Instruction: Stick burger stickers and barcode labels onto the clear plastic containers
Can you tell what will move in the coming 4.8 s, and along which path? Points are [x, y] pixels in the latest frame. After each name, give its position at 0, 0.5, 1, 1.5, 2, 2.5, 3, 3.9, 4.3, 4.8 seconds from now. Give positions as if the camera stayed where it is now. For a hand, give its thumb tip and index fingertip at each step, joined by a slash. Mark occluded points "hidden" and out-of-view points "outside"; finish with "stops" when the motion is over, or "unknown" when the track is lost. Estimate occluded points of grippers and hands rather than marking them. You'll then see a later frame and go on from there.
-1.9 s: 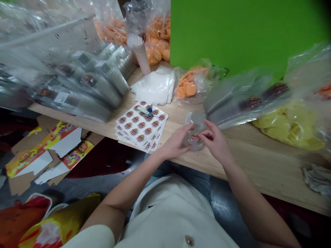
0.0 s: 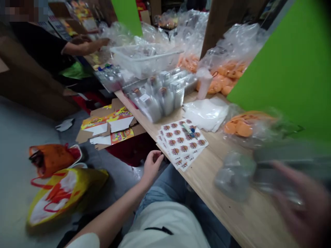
burger sticker sheet: [183, 141] [181, 137] [178, 141] [175, 143] [176, 145] stops
left hand: [163, 155]/[162, 153] [159, 152]/[160, 153] [172, 159]/[171, 162] [168, 165]/[167, 165] [167, 165]/[168, 169] [169, 168]/[169, 169] stops
right hand: [239, 183]/[238, 165] [176, 151]/[175, 149] [173, 168]/[172, 155] [189, 138]/[187, 132] [170, 169]/[168, 165] [171, 170]/[167, 163] [172, 167]/[169, 167] [172, 168]/[168, 167] [171, 168]/[168, 168] [173, 165]/[171, 166]

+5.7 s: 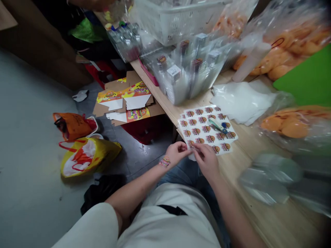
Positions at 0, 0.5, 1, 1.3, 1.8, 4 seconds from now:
burger sticker: [191, 144] [195, 144] [175, 158] [178, 158] [174, 148] [173, 147]
left hand: [192, 153]/[188, 150] [193, 155]/[192, 151] [189, 151]/[190, 149] [191, 156]/[192, 151] [191, 146]/[188, 142] [188, 141]/[185, 136]
right hand: [194, 151]/[192, 145] [200, 144]/[196, 143] [179, 158]/[174, 154] [185, 169]/[180, 160] [197, 150]/[195, 145] [197, 142]/[194, 138]

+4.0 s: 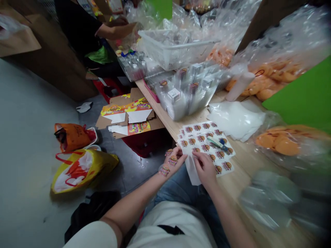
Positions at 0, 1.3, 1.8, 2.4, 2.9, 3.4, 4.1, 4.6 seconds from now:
burger sticker: [164, 171] [167, 168] [168, 166] [169, 164] [172, 152] [174, 155] [171, 156] [171, 157]
burger sticker: [173, 161] [175, 159] [176, 157] [177, 155] [180, 145] [182, 147] [179, 148] [179, 149]
right hand: [196, 158]/[193, 152] [196, 140]/[193, 141] [174, 157]/[167, 151] [199, 163]/[194, 156] [198, 145]/[198, 139] [197, 144]/[196, 140] [198, 143]/[194, 142] [194, 143]/[192, 143]

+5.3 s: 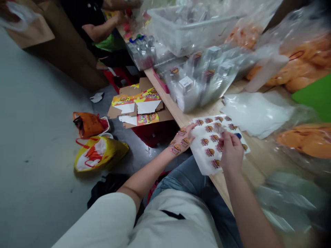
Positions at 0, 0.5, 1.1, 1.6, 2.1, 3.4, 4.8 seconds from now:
burger sticker: [176, 149] [180, 146] [179, 150] [178, 151] [179, 142] hidden [174, 160]
burger sticker: [185, 142] [189, 140] [188, 142] [187, 142] [188, 135] hidden [186, 156]
burger sticker: [219, 129] [167, 160] [166, 163] [166, 163] [167, 155] hidden [159, 171]
left hand: [194, 138]/[197, 124] [195, 140]/[198, 125] [202, 144]/[194, 126] [201, 137]/[193, 121] [199, 132]/[200, 124] unknown
right hand: [226, 133]/[221, 133] [171, 174]/[165, 166] [208, 152]/[211, 145] [209, 140]/[204, 139] [230, 145]/[225, 142] [206, 160]/[207, 150] [211, 147]/[213, 135]

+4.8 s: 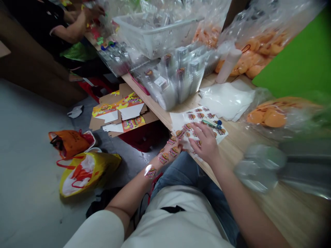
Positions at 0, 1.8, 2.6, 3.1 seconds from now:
clear plastic container: [260, 167] [260, 167] [260, 167] [250, 171]
burger sticker: [164, 158] [165, 161] [209, 177] [208, 175]
burger sticker: [174, 151] [175, 149] [225, 173] [222, 178]
burger sticker: [151, 172] [153, 177] [190, 186] [192, 182]
burger sticker: hidden hidden [267, 179] [274, 191]
left hand: [182, 145]/[182, 133] [200, 138]/[196, 133] [267, 191]/[256, 161] [243, 190]/[249, 167]
right hand: [193, 137]/[193, 126] [216, 145]/[212, 139] [286, 178]/[274, 170] [280, 192]/[274, 182]

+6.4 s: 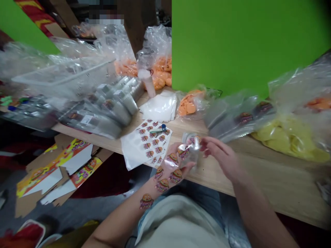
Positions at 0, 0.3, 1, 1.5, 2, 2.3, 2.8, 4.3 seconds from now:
clear plastic container: [190, 148] [190, 148] [190, 148] [190, 151] [188, 148] [189, 148] [235, 174] [229, 173]
burger sticker: [162, 185] [151, 180] [151, 178] [161, 177] [166, 176] [153, 177] [153, 166] [167, 173]
burger sticker: [175, 176] [161, 166] [160, 169] [169, 168] [174, 168] [163, 166] [163, 155] [175, 163]
burger sticker: [146, 201] [137, 197] [140, 196] [149, 194] [154, 192] [141, 198] [142, 183] [155, 188]
burger sticker: hidden [203, 141] [195, 154] [188, 158] [187, 156] [192, 154] [234, 178] [229, 175]
left hand: [191, 164]/[190, 152] [181, 158]/[181, 147] [174, 156]/[170, 143] [181, 158]/[184, 152] [187, 158]/[185, 146] [177, 154]/[177, 151] [188, 155]/[184, 139] [186, 155]/[178, 139]
right hand: [212, 148]/[206, 144] [208, 144]/[206, 145] [201, 154]/[201, 141] [194, 158]/[192, 140] [195, 161]/[199, 142] [191, 165]/[195, 145] [235, 187]/[233, 171] [191, 152]/[195, 142]

